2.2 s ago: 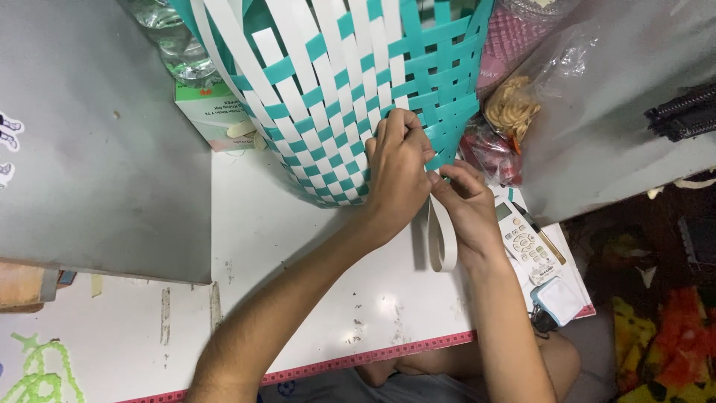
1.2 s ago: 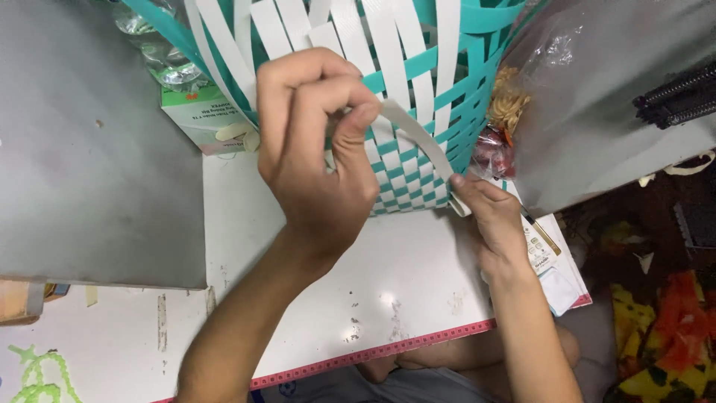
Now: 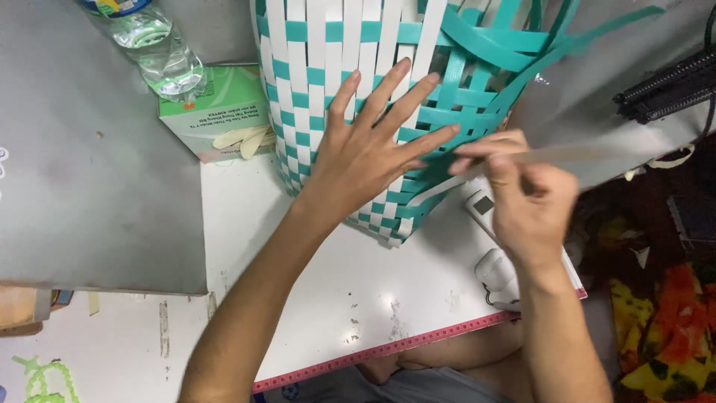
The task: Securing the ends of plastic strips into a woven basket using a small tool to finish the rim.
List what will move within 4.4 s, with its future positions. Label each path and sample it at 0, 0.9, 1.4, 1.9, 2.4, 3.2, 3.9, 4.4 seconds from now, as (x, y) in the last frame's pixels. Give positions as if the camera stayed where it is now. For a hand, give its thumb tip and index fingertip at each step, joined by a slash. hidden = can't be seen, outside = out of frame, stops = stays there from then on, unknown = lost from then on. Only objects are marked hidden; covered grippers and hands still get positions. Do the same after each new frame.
teal and white woven basket: (386, 106) (395, 105) (395, 102) (387, 98) (373, 100) (379, 103) (381, 108) (382, 109)
white plastic strip: (520, 159) (433, 237) (428, 232) (399, 231) (397, 231) (397, 234) (409, 224) (414, 189)
left hand: (426, 163)/(462, 120) (408, 173)/(387, 202) (405, 180)/(389, 200) (393, 181)/(383, 195) (414, 182)/(418, 185) (426, 177)/(413, 141) (414, 147)/(406, 172) (411, 119)/(419, 130)
right hand: (489, 159)/(459, 166) (432, 225)/(429, 253) (426, 211)/(418, 230) (406, 203)/(410, 185) (408, 206)/(425, 210) (410, 207)/(427, 218) (419, 207)/(434, 222) (479, 196)/(473, 203)

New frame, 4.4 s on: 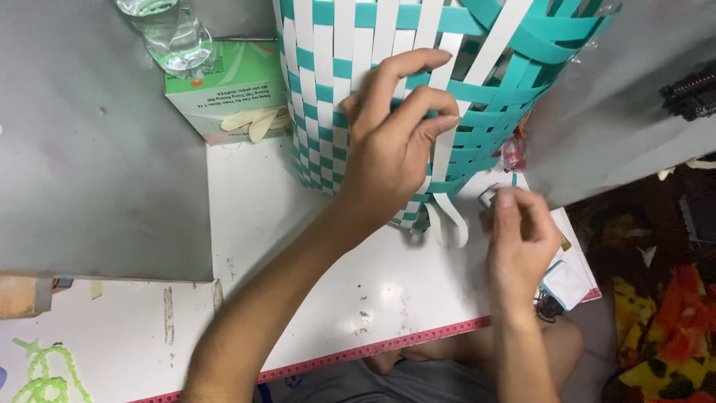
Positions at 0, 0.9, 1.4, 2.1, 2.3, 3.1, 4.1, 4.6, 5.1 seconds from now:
teal and white woven basket: (412, 95) (414, 95) (418, 93) (426, 87) (427, 90) (412, 86) stops
white plastic strip: (442, 185) (553, 78) (600, 83) (475, 206) (474, 208) (437, 183) (419, 214) (425, 209) (447, 188)
left hand: (442, 108)/(452, 120) (449, 190)/(453, 156) (437, 188)/(442, 175) (468, 123)/(461, 148) (469, 120)/(456, 155) (445, 148)/(447, 158) (458, 154)/(461, 159) (452, 138)/(455, 153) (435, 121)/(452, 131)
right hand: (505, 193)/(496, 200) (546, 75)/(544, 89) (608, 77)/(599, 85) (479, 202)/(463, 221) (476, 202)/(459, 208) (441, 173)/(455, 190) (445, 179)/(455, 176) (449, 176)/(453, 175) (452, 190)/(456, 182)

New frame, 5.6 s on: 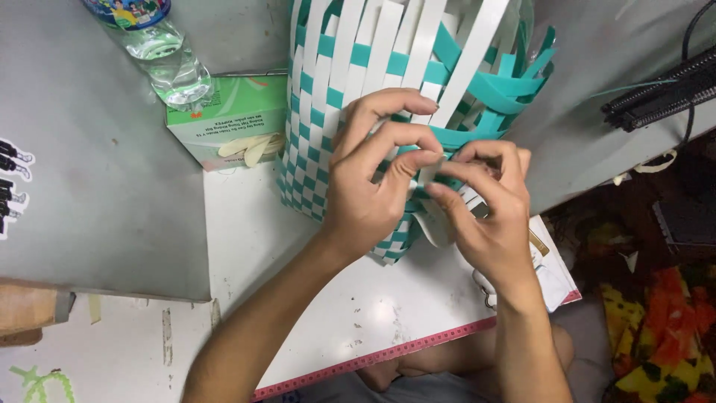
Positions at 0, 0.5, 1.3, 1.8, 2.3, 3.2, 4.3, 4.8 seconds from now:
teal and white woven basket: (403, 118) (398, 116) (391, 110) (392, 111) (389, 113) (402, 109) (410, 115) (418, 120)
white plastic strip: (428, 196) (577, 157) (421, 198) (429, 212) (409, 229) (466, 206) (494, 133) (519, 127)
left hand: (422, 135)/(434, 150) (387, 126)/(432, 132) (390, 179)/(406, 179) (413, 166)/(414, 180) (427, 158)/(413, 166) (470, 182)/(485, 181) (441, 149)/(452, 152) (474, 102)/(479, 113)
right hand: (434, 181)/(434, 169) (577, 163)/(570, 168) (420, 206)/(415, 211) (427, 190)/(420, 181) (417, 191)/(438, 218) (457, 192)/(456, 177) (497, 149)/(481, 173) (516, 145)/(502, 166)

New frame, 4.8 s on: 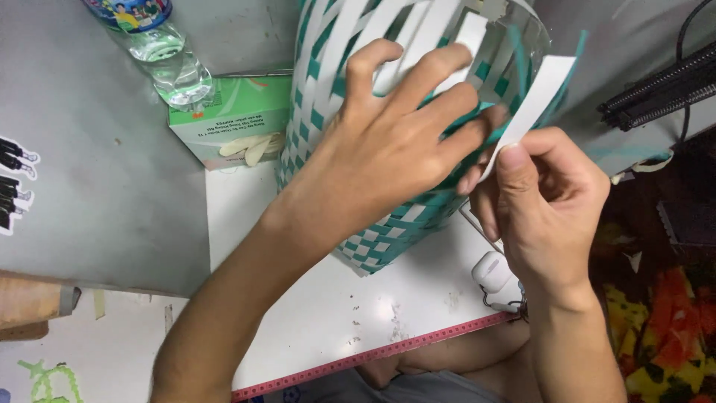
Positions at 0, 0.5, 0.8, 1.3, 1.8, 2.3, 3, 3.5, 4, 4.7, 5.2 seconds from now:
teal and white woven basket: (414, 123) (397, 120) (390, 123) (359, 127) (361, 124) (375, 128) (386, 130) (382, 128) (374, 130) (356, 133) (334, 139)
white plastic strip: (517, 129) (440, 187) (435, 195) (433, 168) (426, 142) (441, 103) (453, 91) (438, 76) (438, 76) (431, 99) (445, 177)
left hand: (469, 106)/(474, 116) (382, 98)/(403, 134) (398, 139)/(416, 162) (419, 111)/(415, 124) (410, 96)/(404, 116) (410, 64)/(409, 98) (462, 41)/(444, 67) (304, 98)/(331, 78) (352, 137)/(353, 125) (327, 162)/(312, 178) (320, 184)/(282, 238)
right hand: (511, 148)/(498, 169) (442, 219)/(425, 212) (437, 171)/(420, 179) (432, 161)/(417, 188) (451, 151)/(445, 153) (432, 147)/(441, 170) (415, 146)/(440, 131) (421, 147)/(430, 148) (414, 148)/(426, 150) (404, 143)/(424, 150) (441, 156)/(409, 165)

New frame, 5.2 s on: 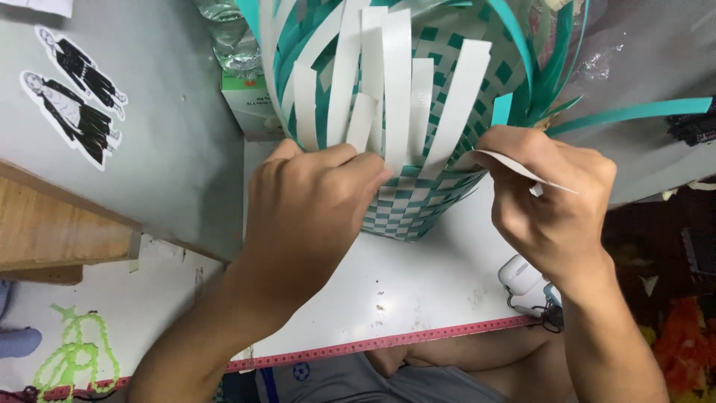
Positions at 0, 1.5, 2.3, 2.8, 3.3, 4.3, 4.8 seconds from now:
teal and white woven basket: (403, 118) (427, 122) (410, 128) (419, 130) (369, 122) (363, 114) (361, 116)
white plastic strip: (515, 168) (585, 107) (435, 122) stops
left hand: (379, 162)/(339, 212) (433, 153)/(401, 174) (414, 81)/(390, 75) (408, 76)/(388, 68) (403, 222)/(432, 227) (390, 210)/(429, 191) (385, 211)/(430, 193)
right hand: (509, 147)/(477, 152) (491, 141)/(524, 99) (439, 233)/(447, 220) (428, 233)/(425, 237) (426, 226)/(423, 234) (430, 191)/(424, 199) (436, 191)/(430, 200)

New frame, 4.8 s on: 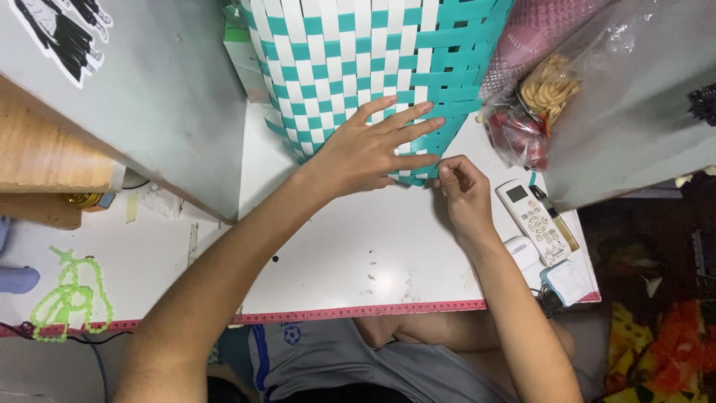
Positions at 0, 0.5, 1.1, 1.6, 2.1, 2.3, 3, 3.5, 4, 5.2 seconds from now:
teal and white woven basket: (369, 78) (371, 79) (363, 69) (367, 54) (358, 58) (362, 62) (359, 60) (347, 60) (355, 68) (351, 77)
white plastic strip: (425, 56) (425, 56) (425, 56) (425, 56) (425, 56) (425, 56) (425, 56) (446, 31) hidden (403, 50)
left hand: (386, 180)/(433, 163) (412, 188)/(443, 161) (418, 180)/(450, 150) (425, 179)/(441, 158) (426, 176)/(433, 160) (421, 165)/(424, 170) (423, 158)/(420, 162) (420, 151)/(417, 165) (417, 151)/(419, 166) (363, 169)/(419, 119)
right hand: (440, 164)/(433, 173) (428, 180)/(428, 177) (429, 177)/(430, 177) outside outside/(489, 16) outside/(518, 37) outside/(515, 12) outside/(473, 1) unknown

